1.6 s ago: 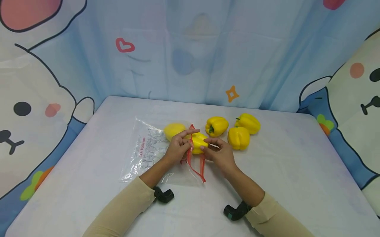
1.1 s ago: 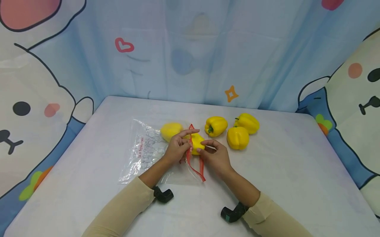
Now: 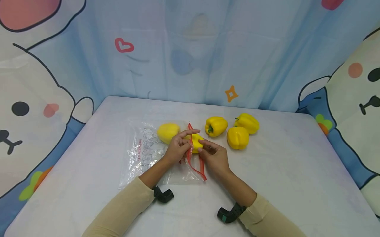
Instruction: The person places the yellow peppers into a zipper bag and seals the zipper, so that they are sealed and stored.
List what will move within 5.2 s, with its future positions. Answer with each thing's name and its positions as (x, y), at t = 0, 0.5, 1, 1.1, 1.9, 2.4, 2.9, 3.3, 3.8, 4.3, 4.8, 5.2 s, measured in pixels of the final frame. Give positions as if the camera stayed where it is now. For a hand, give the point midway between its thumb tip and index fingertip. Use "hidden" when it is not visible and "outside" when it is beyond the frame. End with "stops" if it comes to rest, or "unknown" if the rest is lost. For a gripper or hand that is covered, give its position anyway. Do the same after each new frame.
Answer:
yellow bell pepper: (194, 142) (193, 142) (190, 140) (190, 140) (185, 137) stops
right hand: (209, 144) (207, 144) (207, 143) (207, 143) (205, 143) (222, 140) (248, 133) (245, 137) (244, 139) (244, 139) (245, 138) (248, 137)

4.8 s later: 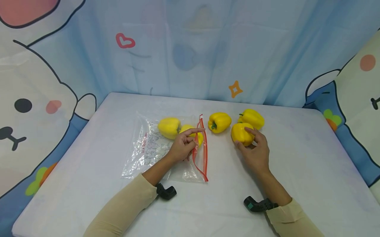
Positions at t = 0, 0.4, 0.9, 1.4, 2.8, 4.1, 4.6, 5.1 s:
yellow bell pepper: (243, 134) (244, 134) (240, 132) (237, 133) (214, 148) (211, 147) (210, 145) (208, 144)
right hand: (250, 134) (253, 133) (253, 132) (251, 133) (228, 147) (222, 147) stops

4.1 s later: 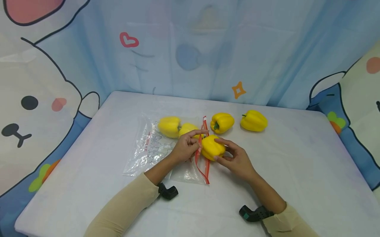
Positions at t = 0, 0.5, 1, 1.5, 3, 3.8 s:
yellow bell pepper: (170, 126) (169, 126) (167, 127) (164, 127) (157, 129) (157, 129)
yellow bell pepper: (189, 131) (190, 130) (189, 130) (186, 130) (181, 131) (180, 130)
yellow bell pepper: (213, 147) (212, 145) (211, 144) (209, 142) (203, 142) (201, 142)
right hand: (224, 148) (225, 148) (225, 147) (223, 144) (215, 143) (218, 142)

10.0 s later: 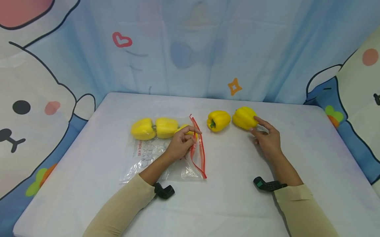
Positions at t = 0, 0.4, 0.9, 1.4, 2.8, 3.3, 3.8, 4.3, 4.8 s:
yellow bell pepper: (245, 118) (245, 120) (244, 119) (247, 119) (224, 132) (214, 144) (211, 145) (208, 146) (206, 149)
right hand: (261, 122) (260, 121) (257, 120) (264, 119) (242, 128) (231, 137) (228, 139) (226, 141) (222, 144)

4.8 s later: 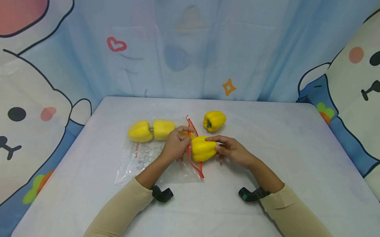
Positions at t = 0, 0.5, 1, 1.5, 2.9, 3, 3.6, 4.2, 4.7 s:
yellow bell pepper: (204, 149) (201, 152) (199, 153) (196, 154) (191, 156) (191, 156) (188, 158) (187, 158) (185, 160)
right hand: (219, 143) (218, 148) (217, 152) (215, 153) (210, 155) (210, 155) (209, 155) stops

